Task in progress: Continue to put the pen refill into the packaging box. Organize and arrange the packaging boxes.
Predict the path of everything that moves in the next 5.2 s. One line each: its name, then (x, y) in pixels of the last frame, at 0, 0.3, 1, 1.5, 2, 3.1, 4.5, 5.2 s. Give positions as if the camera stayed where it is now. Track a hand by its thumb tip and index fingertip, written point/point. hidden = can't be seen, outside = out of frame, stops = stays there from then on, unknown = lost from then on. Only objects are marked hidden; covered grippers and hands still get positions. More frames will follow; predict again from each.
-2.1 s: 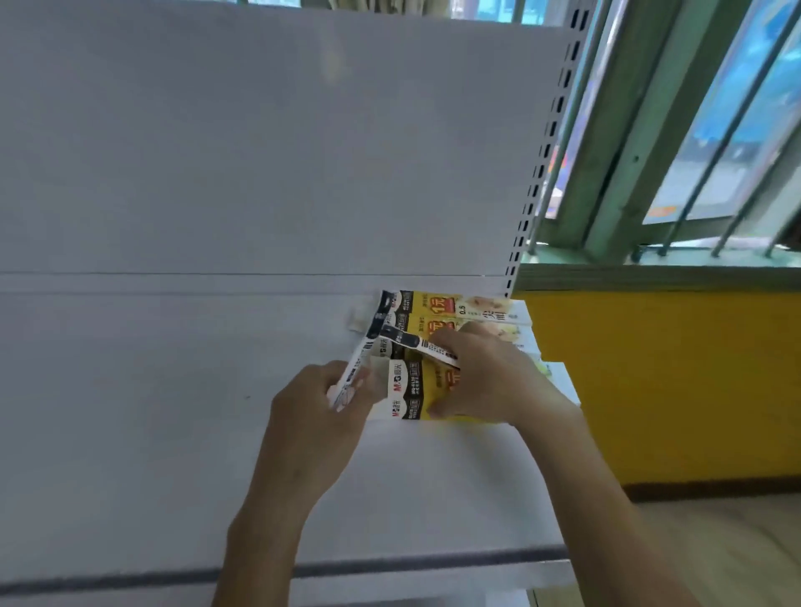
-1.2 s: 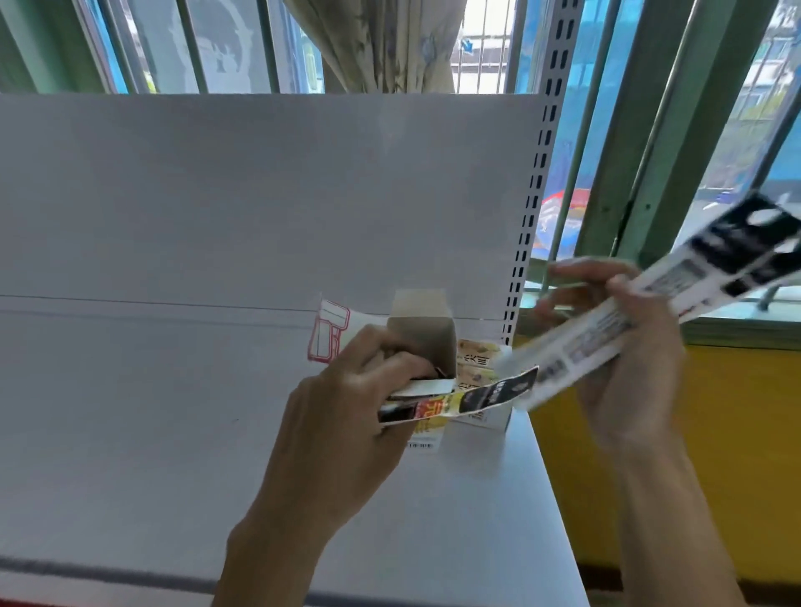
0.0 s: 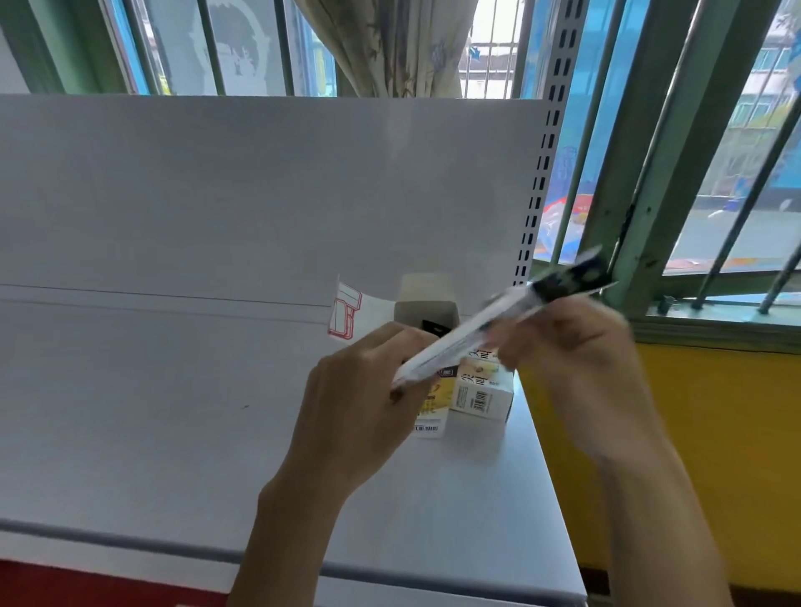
yellow and white M&G refill box: (428, 382) (432, 383) (420, 357) (377, 366) (359, 355) (361, 332) (405, 406) (378, 407)
yellow and white M&G refill box: (478, 389) (478, 389) (478, 389) (478, 389) (478, 389) (478, 389) (443, 370) (409, 303)
bunch of pen refills in black and white sleeves: (503, 318) (636, 218) hidden hidden hidden hidden hidden hidden
single pen refill in black and white sleeve: (498, 325) (636, 221) hidden hidden hidden hidden hidden hidden
left hand: (445, 367)/(443, 351) (448, 382)/(456, 364) (472, 363)/(389, 285) (387, 347)/(388, 289) (387, 359)/(363, 280) (352, 303)/(315, 283) (352, 380)/(352, 362) (322, 313)/(294, 257)
right hand: (479, 343)/(480, 324) (599, 223)/(621, 218) (451, 295)/(449, 282) (409, 315)/(399, 296) (387, 291)/(406, 246) (350, 396)/(402, 313) (410, 369)/(424, 341) (355, 316)/(387, 270)

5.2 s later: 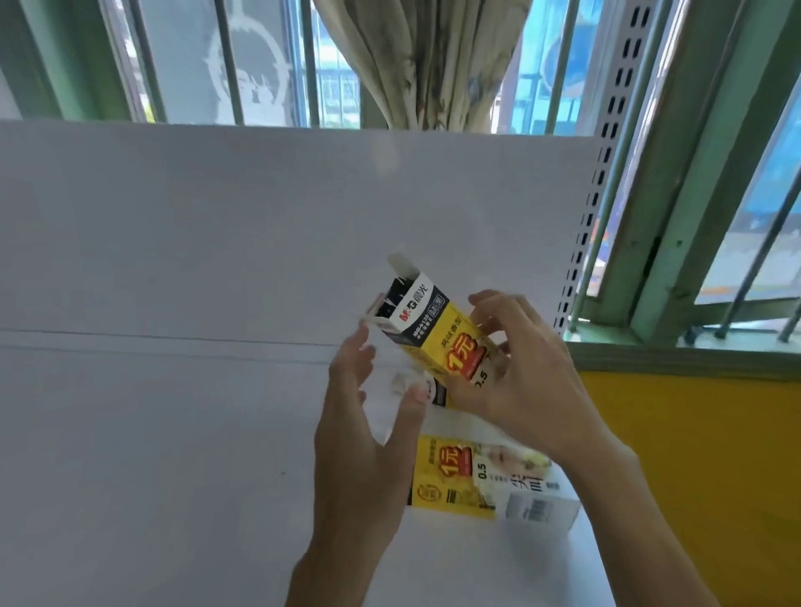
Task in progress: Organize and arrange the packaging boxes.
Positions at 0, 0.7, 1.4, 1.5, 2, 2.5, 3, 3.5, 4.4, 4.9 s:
yellow and white M&G refill box: (453, 344) (393, 502) (417, 489) (416, 490) (411, 491) stops
left hand: (422, 386)/(377, 316) (388, 453)/(392, 391) (417, 445)/(417, 408) (419, 443)/(418, 404) (439, 444)/(378, 339) (428, 450)/(407, 384) (429, 441)/(419, 380) (435, 454)/(398, 373) (434, 456)/(407, 376) (432, 437)/(408, 393)
right hand: (434, 377)/(464, 322) (412, 424)/(402, 378) (438, 382)/(448, 360) (453, 379)/(433, 347) (440, 394)/(415, 371) (445, 347)/(452, 343) (459, 365)/(461, 352) (460, 398)/(453, 379) (460, 398)/(459, 394) (402, 469)/(418, 389)

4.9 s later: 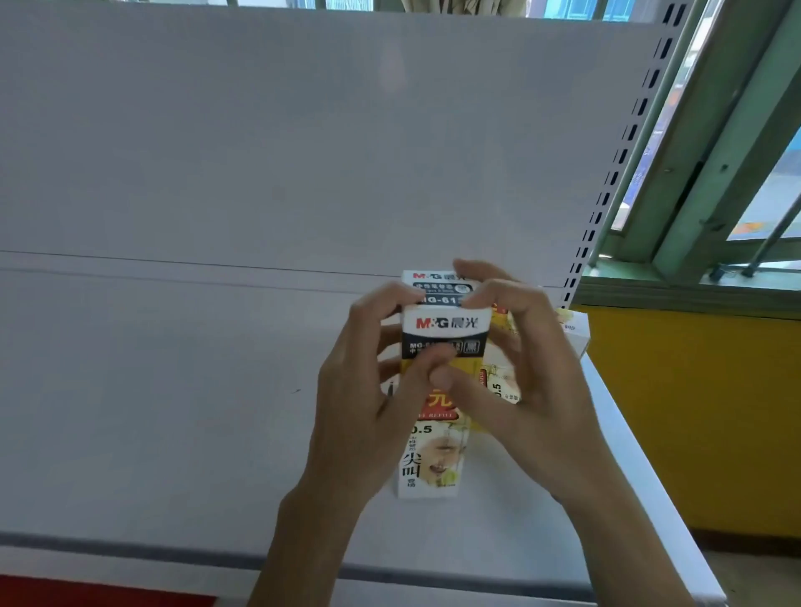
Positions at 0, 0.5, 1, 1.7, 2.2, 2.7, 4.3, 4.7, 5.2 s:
yellow and white M&G refill box: (486, 394) (486, 394) (483, 358) (491, 337) (484, 337) (469, 324) stops
yellow and white M&G refill box: (438, 394) (482, 431) (480, 409) (494, 387) (486, 390) (491, 370) (491, 370) (478, 365) (469, 361)
yellow and white M&G refill box: (513, 328) (513, 328) (513, 328) (513, 328) (548, 297) (500, 279) (457, 379) (453, 370) (472, 410)
left hand: (463, 340)/(439, 294) (420, 403)/(388, 405) (451, 402)/(425, 357) (465, 354)/(436, 315) (512, 400)/(480, 344) (531, 319)/(406, 226) (482, 353)/(479, 273) (411, 333)/(354, 329) (443, 441)/(385, 319)
right hand: (429, 373)/(448, 292) (503, 485)/(505, 392) (504, 440)/(529, 361) (564, 364)/(587, 306) (580, 334)/(609, 296) (500, 396)/(562, 360) (467, 321)/(455, 289) (474, 455)/(506, 374) (511, 465)/(561, 342)

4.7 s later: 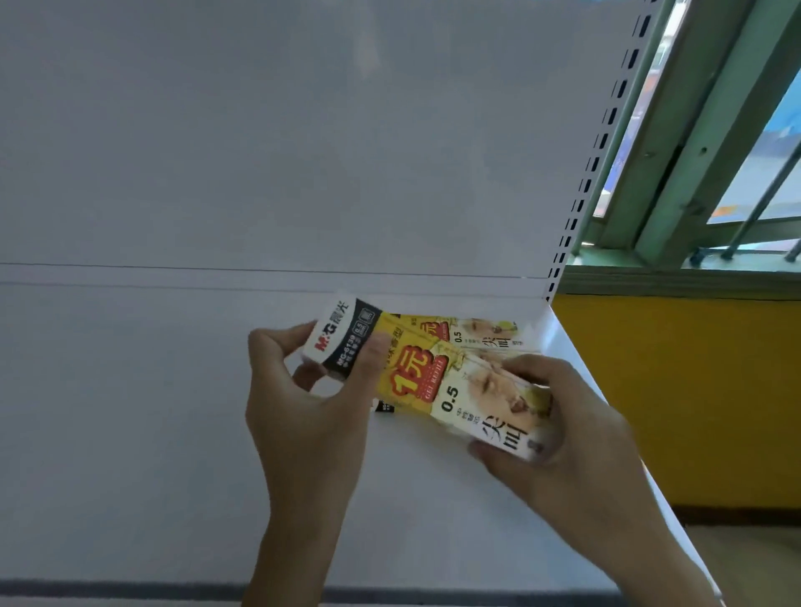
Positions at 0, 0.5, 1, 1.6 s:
yellow and white M&G refill box: (448, 332) (451, 329) (443, 310) (439, 310)
yellow and white M&G refill box: (460, 370) (453, 362) (445, 342) (440, 338)
yellow and white M&G refill box: (432, 379) (456, 416) (450, 389) (445, 386)
left hand: (385, 342)/(325, 337) (429, 448)/(364, 321) (398, 394)/(371, 319) (405, 414)/(364, 315)
right hand: (460, 463)/(490, 377) (500, 468)/(548, 337) (495, 431)/(512, 318) (487, 427)/(489, 344)

